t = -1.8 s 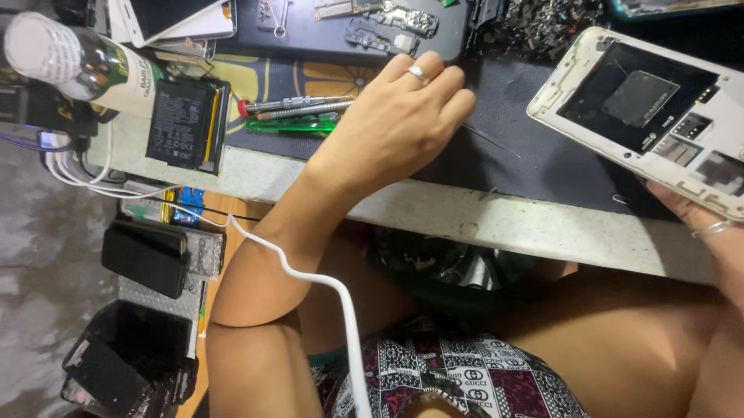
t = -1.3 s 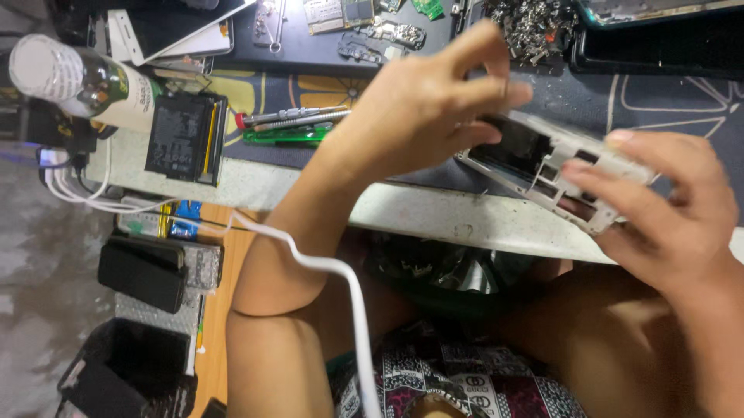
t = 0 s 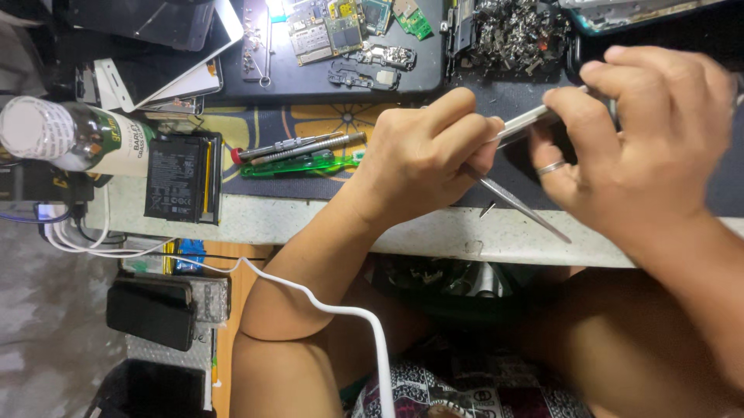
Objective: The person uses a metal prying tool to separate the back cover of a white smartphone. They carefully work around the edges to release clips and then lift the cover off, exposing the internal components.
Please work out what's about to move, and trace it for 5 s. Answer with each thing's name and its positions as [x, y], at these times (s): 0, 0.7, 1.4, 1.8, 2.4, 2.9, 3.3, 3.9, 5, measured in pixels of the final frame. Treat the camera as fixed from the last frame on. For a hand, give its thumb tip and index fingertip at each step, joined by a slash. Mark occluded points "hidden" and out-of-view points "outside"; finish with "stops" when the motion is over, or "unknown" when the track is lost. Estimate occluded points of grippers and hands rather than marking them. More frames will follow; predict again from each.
white smartphone body: [546, 114] [533, 151] [532, 163] [526, 159] [537, 153] [537, 151] [593, 113] hidden hidden
white phone back cover: [532, 118] [525, 154] [526, 164] [521, 162] [530, 166] [527, 158] hidden hidden hidden
metal prying tool: [500, 192] [519, 175] [505, 141] [405, 91] [481, 84] [499, 75] [526, 181] [495, 218] hidden
left hand: [493, 138]/[494, 126] [485, 172]/[505, 141] [493, 165]/[483, 136] [403, 91]/[434, 110] [502, 92]/[500, 100] [525, 107]/[503, 97] [512, 157]/[509, 142] [497, 168]/[511, 158] [515, 157]/[502, 142]
right hand: [554, 135]/[566, 102] [544, 154]/[556, 145] [563, 161]/[564, 154] [572, 164]/[564, 157] [554, 158]/[569, 154] [541, 152]/[568, 154] [531, 144]/[536, 117] [513, 151]/[518, 139] [507, 154]/[519, 152]

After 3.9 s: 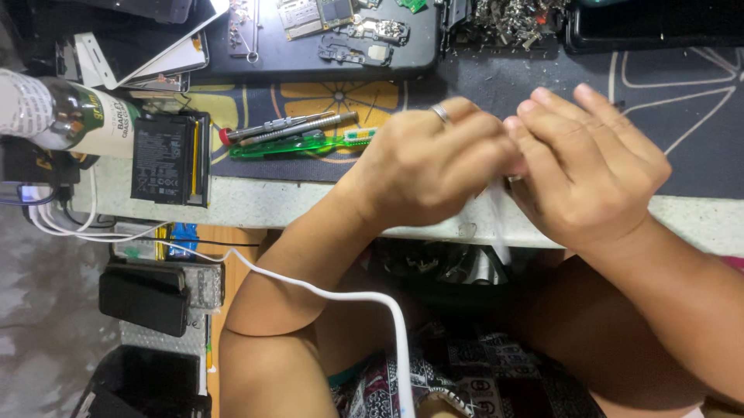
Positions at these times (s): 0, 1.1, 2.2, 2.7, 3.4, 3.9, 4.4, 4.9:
white smartphone body: hidden hidden [498, 146] [504, 148] [526, 146] [506, 137] [516, 127] [509, 130]
white phone back cover: hidden hidden [488, 154] [495, 158] [513, 169] [525, 176] [484, 147] [476, 152]
metal prying tool: [494, 203] hidden [436, 93] [472, 68] [558, 222] [502, 223] [428, 87] [431, 89]
left hand: [497, 151]/[512, 140] [516, 139]/[503, 122] [482, 131]/[476, 121] [499, 97]/[482, 77] [512, 185]/[514, 165] [477, 180]/[471, 170] [464, 121]/[448, 106] [470, 114]/[454, 110]
right hand: [514, 134]/[520, 121] [508, 137]/[520, 135] [482, 156]/[511, 144] [482, 157]/[518, 152] [509, 159]/[524, 143] [497, 165]/[514, 161] [502, 169]/[519, 152] [480, 153]/[495, 148]

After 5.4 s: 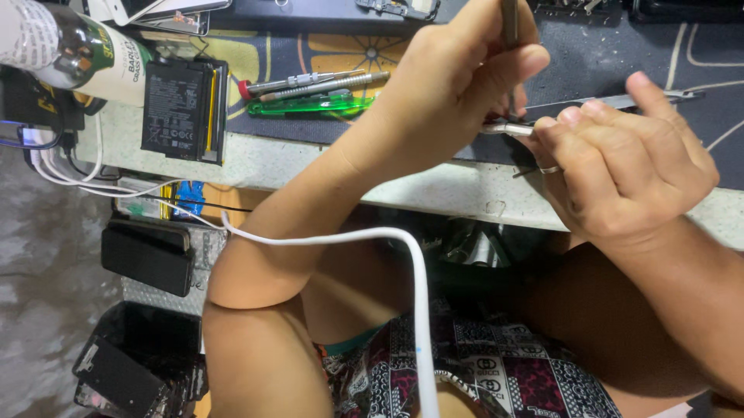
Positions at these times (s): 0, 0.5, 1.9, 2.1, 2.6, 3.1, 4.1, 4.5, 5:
white smartphone body: [575, 104] [580, 101] [558, 103] [558, 103] [552, 114] [570, 110] [546, 76] [569, 89] [566, 104]
white phone back cover: [521, 130] [522, 125] [547, 138] [545, 141] [525, 120] [546, 121] [520, 82] [515, 101] [522, 122]
metal prying tool: [509, 35] [520, 36] [507, 233] [502, 236] [334, 161] [560, 128] [526, 104] [527, 58] [590, 90]
left hand: [544, 53]/[521, 52] [554, 25]/[537, 44] [512, 168]/[505, 159] [507, 164]/[503, 159] [434, 134]/[439, 123] [585, 176]/[560, 141] [553, 114]/[551, 143] [546, 69]/[507, 116] [577, 44]/[563, 63]
right hand: [545, 123]/[558, 125] [560, 111]/[558, 124] [548, 149]/[564, 130] [545, 153]/[561, 130] [540, 137]/[555, 124] [586, 116]/[577, 91] [563, 84]/[563, 63] [588, 65]/[614, 35] [599, 55]/[608, 55]

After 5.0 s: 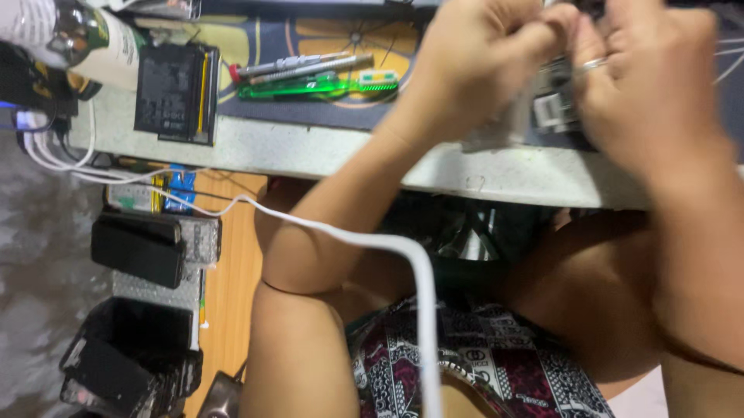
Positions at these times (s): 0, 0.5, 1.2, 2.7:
white smartphone body: [560, 87] [627, 46] [605, 79] [617, 114]
white phone back cover: [517, 104] [587, 66] [504, 79] [681, 5]
metal prying tool: [584, 67] [650, 99] hidden [558, 86]
left hand: [572, 23]/[558, 43] [624, 86]/[584, 86] [586, 26]/[574, 47] [588, 19]/outside
right hand: [591, 37]/[601, 38] [591, 56]/[622, 27] [588, 60]/[614, 28] [591, 93]/[560, 43]

